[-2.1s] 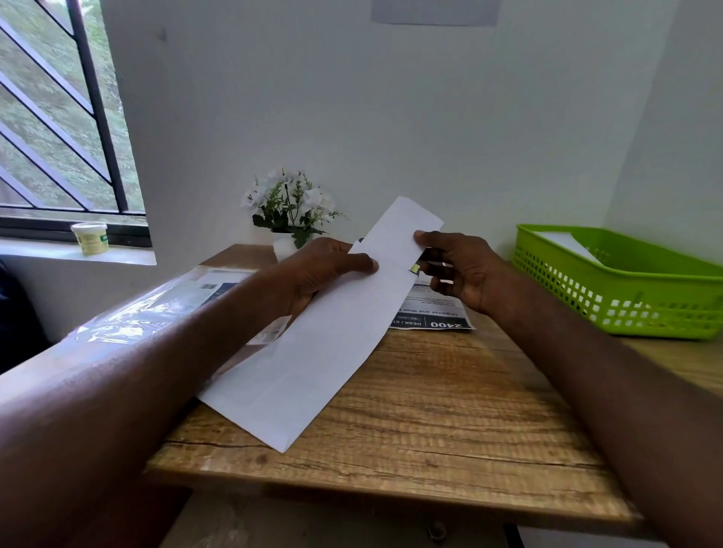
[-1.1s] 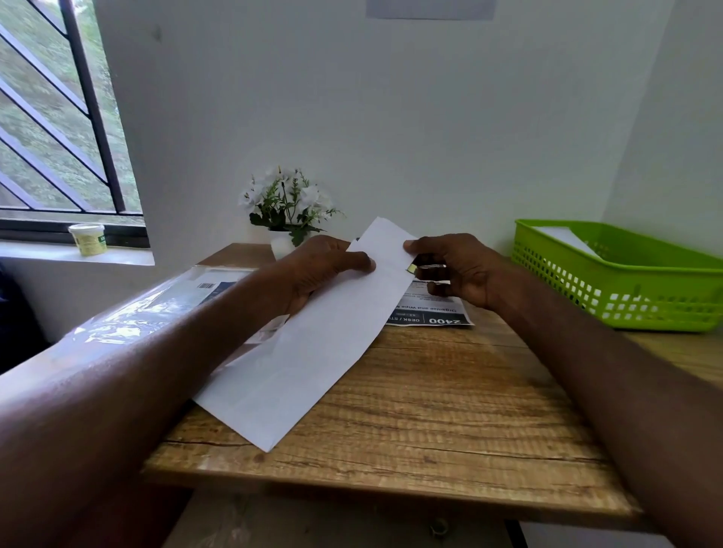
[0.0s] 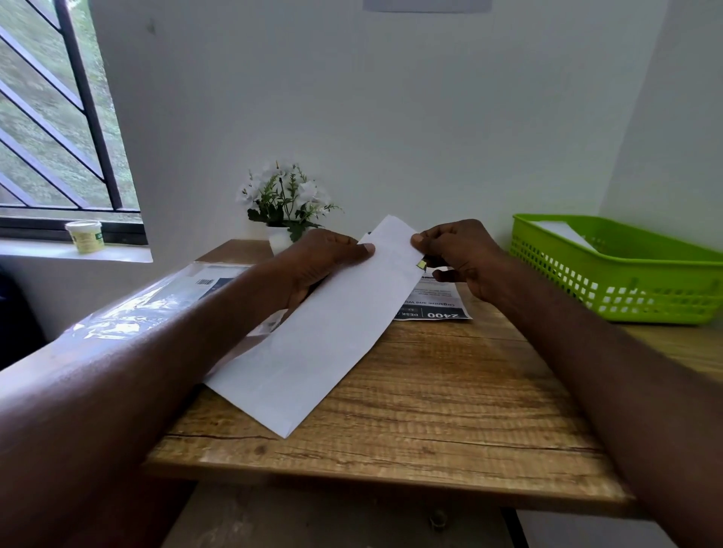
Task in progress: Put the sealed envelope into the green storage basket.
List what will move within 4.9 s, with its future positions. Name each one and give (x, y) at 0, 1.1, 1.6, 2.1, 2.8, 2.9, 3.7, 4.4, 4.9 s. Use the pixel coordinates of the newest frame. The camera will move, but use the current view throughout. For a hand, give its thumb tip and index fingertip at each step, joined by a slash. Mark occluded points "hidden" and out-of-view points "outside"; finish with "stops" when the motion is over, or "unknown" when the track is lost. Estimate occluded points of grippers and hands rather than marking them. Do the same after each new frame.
long white envelope: (328, 328) (349, 337) (354, 340) (337, 334) (338, 338) (339, 337) (331, 332) stops
left hand: (373, 255)/(370, 268) (365, 245)/(354, 255) (365, 247)/(355, 256) (372, 246)/(367, 261) (374, 254)/(369, 263) (374, 254)/(372, 265) (371, 252)/(370, 263) (367, 243)/(362, 257) (366, 244)/(365, 256)
right hand: (410, 240)/(414, 244) (413, 236)/(417, 235) (412, 241)/(415, 242) (405, 255)/(403, 239) (404, 253)/(403, 242) (403, 254)/(404, 239) (401, 251)/(398, 241) (396, 232)/(395, 235) (394, 234)/(394, 242)

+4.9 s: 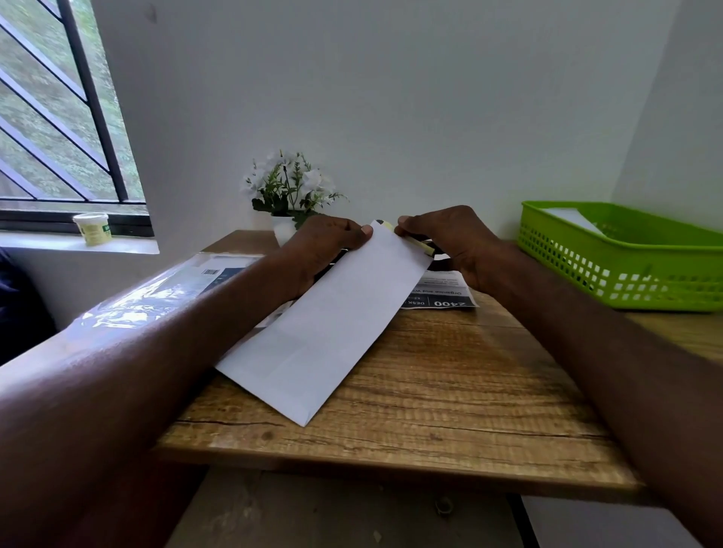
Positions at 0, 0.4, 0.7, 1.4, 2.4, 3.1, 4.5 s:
long white envelope: (336, 316) (335, 317) (335, 322) (339, 318) (342, 331) (351, 318) (359, 327)
left hand: (371, 232)/(370, 245) (374, 234)/(370, 248) (379, 237)/(377, 250) (373, 230)/(369, 241) (363, 233)/(372, 231) (355, 220)/(348, 228) (371, 221)/(358, 231)
right hand: (400, 222)/(400, 230) (398, 207)/(397, 239) (415, 187)/(400, 241) (394, 220)/(405, 241) (392, 239)/(387, 231) (413, 233)/(415, 226) (384, 220)/(386, 214)

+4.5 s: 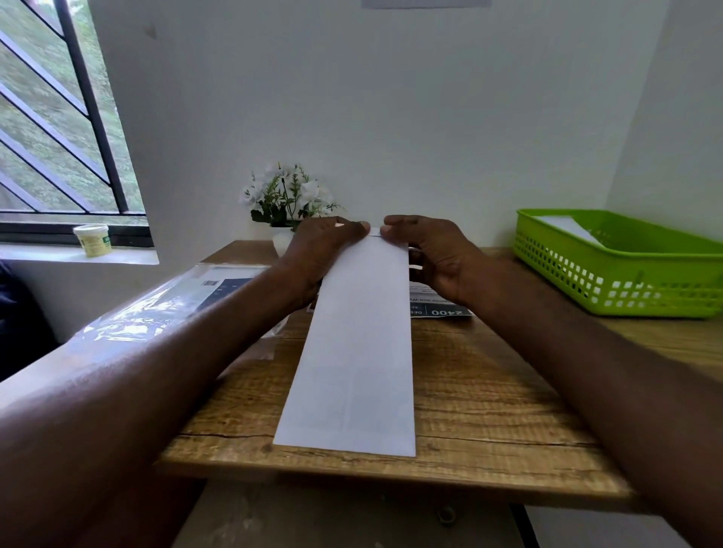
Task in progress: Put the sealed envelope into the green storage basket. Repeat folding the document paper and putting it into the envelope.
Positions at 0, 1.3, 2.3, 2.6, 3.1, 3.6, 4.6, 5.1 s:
long white envelope: (357, 337) (389, 308) (352, 393) (477, 377) (402, 383) stops
small teal postage stamp: hidden hidden (490, 282) (490, 282) (490, 282) (490, 282) (490, 282) (468, 269)
small brownish postage stamp: hidden hidden (505, 286) (505, 286) (505, 286) (505, 286) (505, 286) (480, 273)
left hand: (368, 231)/(355, 241) (330, 225)/(326, 234) (315, 322)/(331, 295) (347, 362)/(344, 318) (346, 361)/(346, 318) (343, 362)/(351, 322) (429, 256)/(428, 259) (416, 258)/(420, 257)
right hand: (381, 230)/(383, 225) (371, 287)/(377, 295) (365, 344)/(367, 335) (346, 363)/(347, 329) (436, 355)/(437, 310) (452, 366)/(446, 330) (498, 266)/(482, 245) (476, 277)/(496, 264)

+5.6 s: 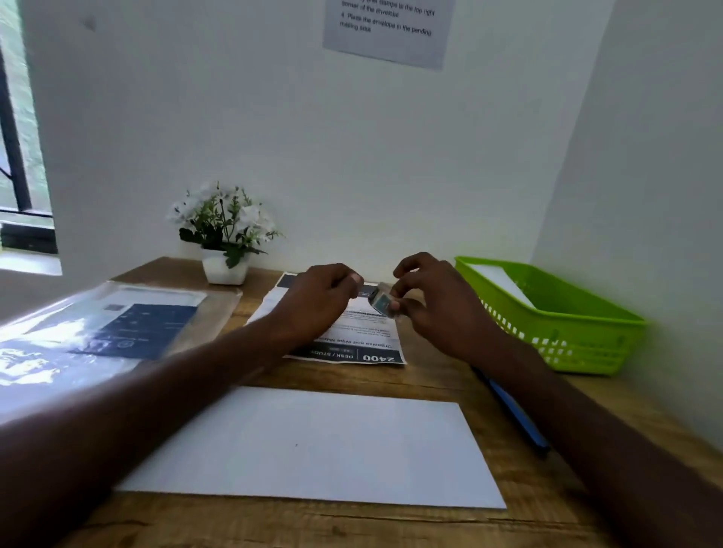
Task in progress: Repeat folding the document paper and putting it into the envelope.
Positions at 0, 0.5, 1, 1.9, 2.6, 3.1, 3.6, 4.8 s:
small teal postage stamp: (381, 299) (374, 290) (378, 285) (368, 283) (347, 275) (359, 289) (377, 285) (377, 277)
small brownish postage stamp: (390, 304) (379, 280) (384, 294) (377, 294) (382, 297) (415, 324) (416, 333) (416, 333)
left hand: (358, 272)/(363, 288) (363, 275)/(371, 272) (374, 281)/(370, 269) (363, 280)/(361, 283) (342, 268)/(347, 277) (357, 282)/(353, 285) (370, 282)/(368, 284) (368, 275)/(369, 281)
right hand: (393, 304)/(391, 303) (384, 295)/(380, 291) (381, 285)/(386, 284) (382, 296)/(379, 287) (382, 290)/(384, 299) (414, 319)/(428, 320) (370, 279)/(376, 291) (379, 285)/(379, 292)

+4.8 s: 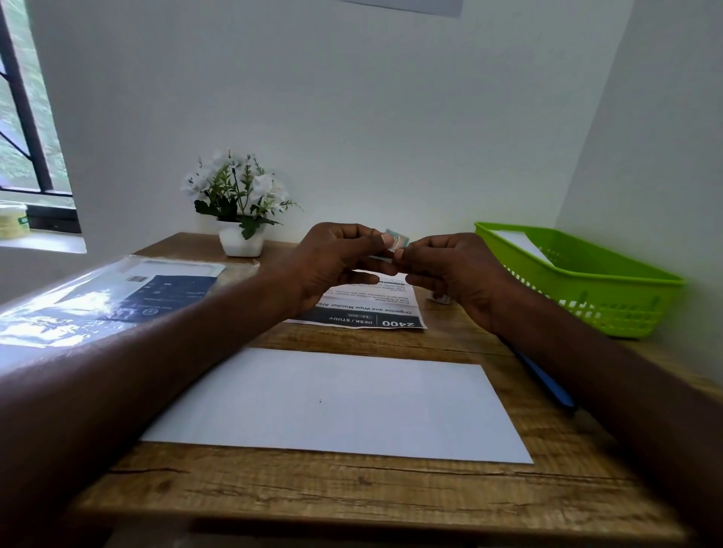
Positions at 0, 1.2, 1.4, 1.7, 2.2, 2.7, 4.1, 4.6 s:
left hand: (387, 240)/(388, 248) (389, 235)/(395, 244) (395, 239)/(387, 233) (391, 241)/(399, 247) (392, 238)/(397, 242) (392, 241)/(399, 246) (389, 239)/(395, 250) (389, 240)/(393, 250)
right hand: (398, 250)/(399, 257) (400, 254)/(401, 247) (405, 251)/(404, 250) (404, 256)/(399, 249) (405, 248)/(397, 247) (401, 249)/(395, 247) (399, 253)/(403, 241) (409, 245)/(399, 254)

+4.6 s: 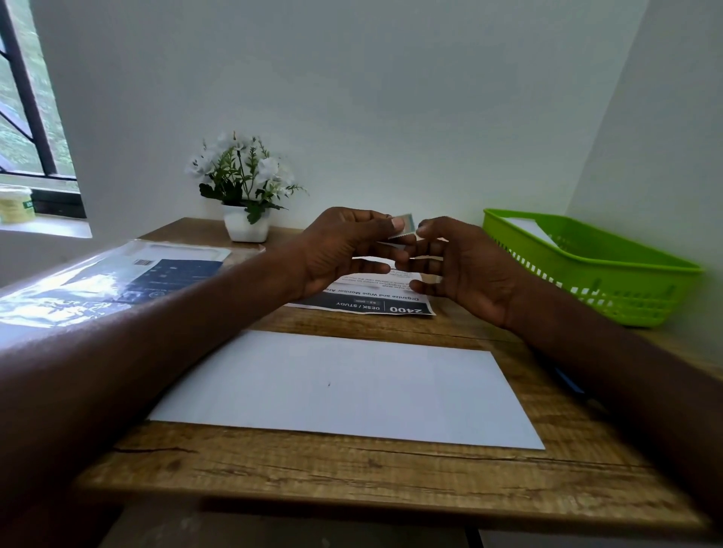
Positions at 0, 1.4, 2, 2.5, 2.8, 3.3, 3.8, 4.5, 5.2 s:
small teal postage stamp: (404, 225) (405, 234) (405, 236) (405, 235) (419, 226) (409, 228) (400, 215) (397, 223) (404, 256)
left hand: (398, 224)/(401, 235) (401, 239)/(401, 244) (399, 233)/(394, 235) (399, 236)/(397, 243) (391, 219)/(388, 230) (402, 233)/(402, 237) (394, 221)/(402, 226) (394, 226)/(401, 234) (400, 266)/(395, 259)
right hand: (418, 229)/(407, 238) (403, 237)/(394, 242) (411, 232)/(404, 239) (410, 231)/(405, 238) (422, 221)/(417, 229) (417, 224)/(416, 226) (438, 203)/(437, 216) (424, 221)/(425, 238) (406, 255)/(402, 227)

